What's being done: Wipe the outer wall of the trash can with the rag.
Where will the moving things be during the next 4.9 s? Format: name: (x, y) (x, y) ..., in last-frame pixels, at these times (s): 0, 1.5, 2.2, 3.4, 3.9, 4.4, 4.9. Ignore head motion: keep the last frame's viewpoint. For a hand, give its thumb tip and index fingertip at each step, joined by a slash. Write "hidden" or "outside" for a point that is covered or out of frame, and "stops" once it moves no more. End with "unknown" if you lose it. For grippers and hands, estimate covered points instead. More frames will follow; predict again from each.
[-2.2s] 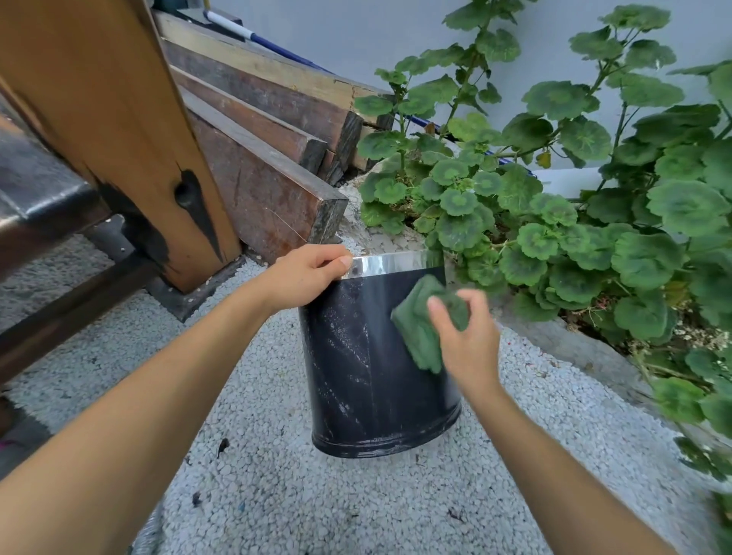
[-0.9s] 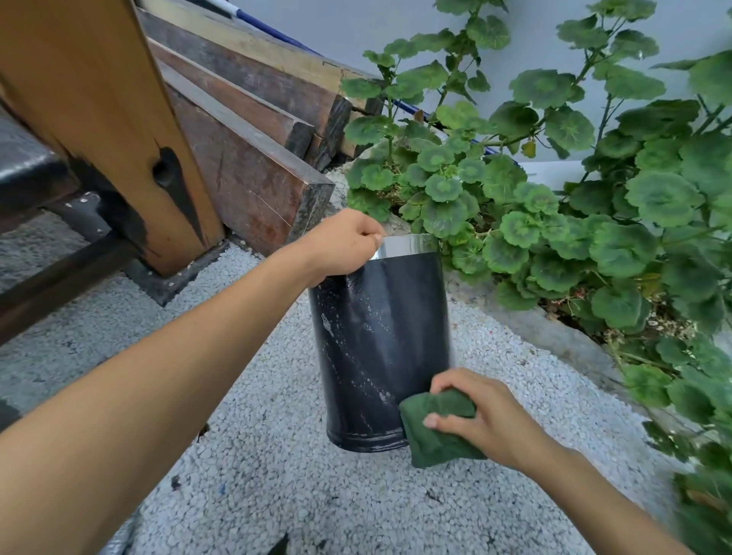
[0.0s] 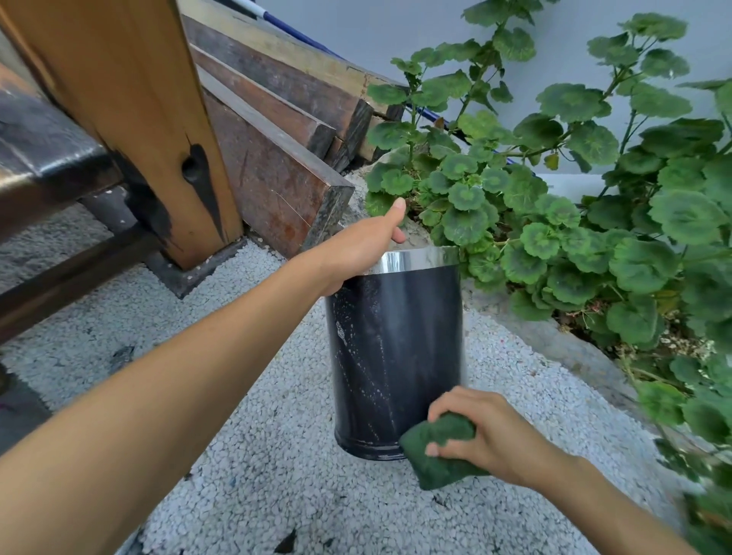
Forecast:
black trash can with silver rim: (397, 352) (353, 370) (354, 346) (351, 347) (345, 355) (350, 330) (341, 356)
green rag: (440, 450) (452, 291) (429, 349) (391, 350) (396, 274) (352, 438) (366, 254)
left hand: (404, 197)/(409, 247) (393, 246)/(365, 262) (383, 225)/(359, 244) (370, 207)/(369, 209) (360, 173)/(396, 230) (360, 172)/(382, 225) (351, 156)/(392, 212)
right hand: (427, 455)/(433, 432) (461, 268)/(467, 267) (440, 331)/(445, 322) (381, 332)/(384, 314) (390, 244)/(395, 229) (340, 432)/(345, 410) (363, 227)/(377, 213)

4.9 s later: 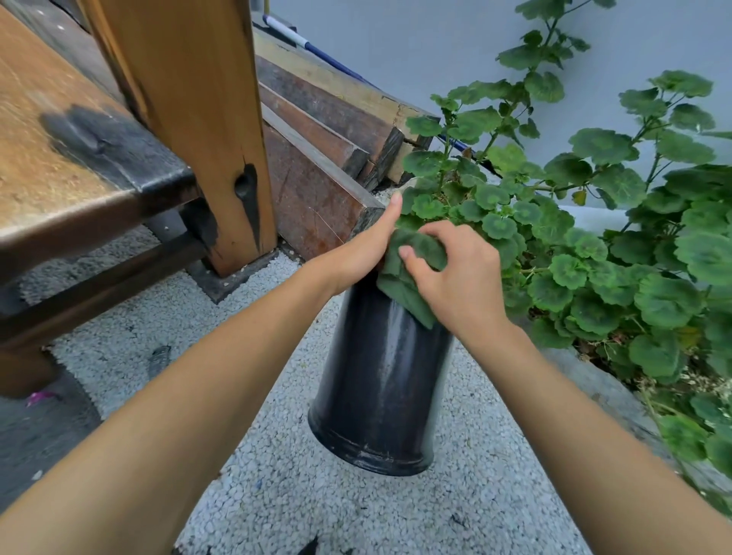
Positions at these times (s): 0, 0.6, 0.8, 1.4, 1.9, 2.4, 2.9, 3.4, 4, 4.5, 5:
black trash can with silver rim: (383, 368) (391, 388) (396, 409) (413, 420) (408, 356) (405, 356) (405, 360) stops
green rag: (409, 275) (427, 431) (464, 430) (562, 457) (393, 438) (312, 405) (310, 419) (341, 429) (319, 421) (328, 432) (441, 468)
left hand: (407, 188)/(435, 238) (422, 288)/(417, 303) (415, 363)/(407, 375) (418, 388)/(397, 377) (450, 281)/(431, 283) (437, 272)/(421, 272) (433, 274)/(423, 277) (436, 276)/(426, 279) (439, 279)/(425, 283) (440, 283)/(420, 289) (442, 286)/(425, 289)
right hand: (409, 250)/(422, 238) (416, 409)/(424, 389) (436, 415)/(442, 391) (549, 458)/(538, 448) (378, 422)/(389, 406) (331, 427)/(326, 434) (329, 445)/(313, 420) (336, 438)/(357, 439) (310, 424)/(330, 433) (327, 440)/(341, 439) (436, 454)/(447, 447)

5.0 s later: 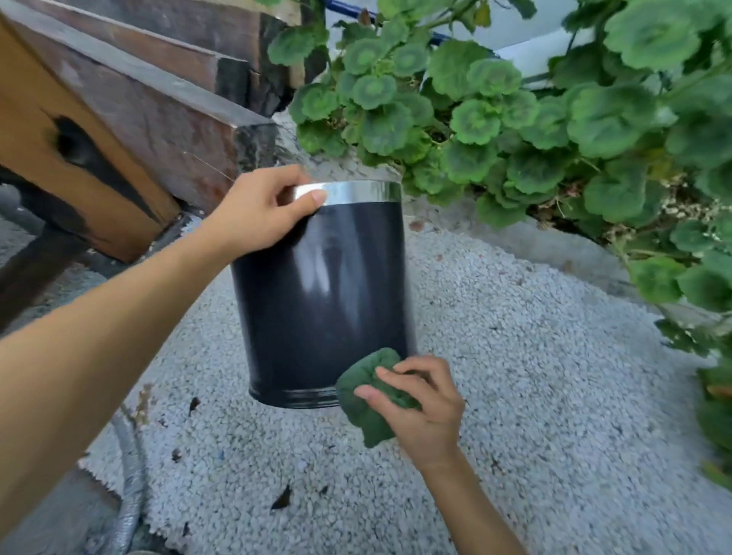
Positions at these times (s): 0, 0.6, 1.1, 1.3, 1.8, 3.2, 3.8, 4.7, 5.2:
black trash can with silver rim: (325, 295) (326, 298) (320, 328) (310, 357) (305, 382) (280, 336) (297, 292) (300, 293) (304, 294)
green rag: (375, 395) (420, 376) (411, 408) (469, 378) (507, 354) (480, 340) (262, 370) (343, 360) (419, 348)
left hand: (322, 193)/(308, 205) (334, 197)/(317, 207) (326, 255)/(301, 267) (321, 413)/(271, 411) (298, 253)/(313, 288) (297, 238)/(277, 247) (270, 189)/(277, 200) (272, 189)/(283, 193) (274, 192)/(277, 201)
right hand: (365, 382)/(381, 370) (430, 352)/(427, 363) (432, 371)/(424, 369) (505, 338)/(465, 335) (507, 335)/(482, 327) (504, 319)/(476, 293) (248, 409)/(243, 387) (336, 382)/(341, 366) (419, 324)/(417, 322)

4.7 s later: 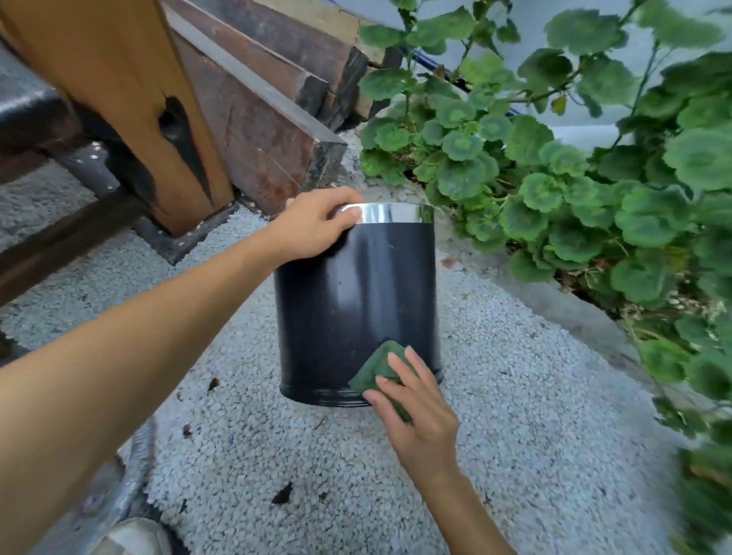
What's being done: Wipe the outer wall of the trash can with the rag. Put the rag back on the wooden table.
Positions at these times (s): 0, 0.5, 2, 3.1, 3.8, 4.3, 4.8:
black trash can with silver rim: (357, 303) (358, 304) (363, 332) hidden hidden hidden hidden
green rag: (381, 372) (444, 376) (454, 382) hidden hidden hidden hidden
left hand: (355, 206)/(361, 211) (355, 209)/(354, 217) (374, 250)/(370, 260) unknown
right hand: (371, 391)/(378, 377) (448, 354)/(445, 352) (456, 366)/(454, 360) unknown

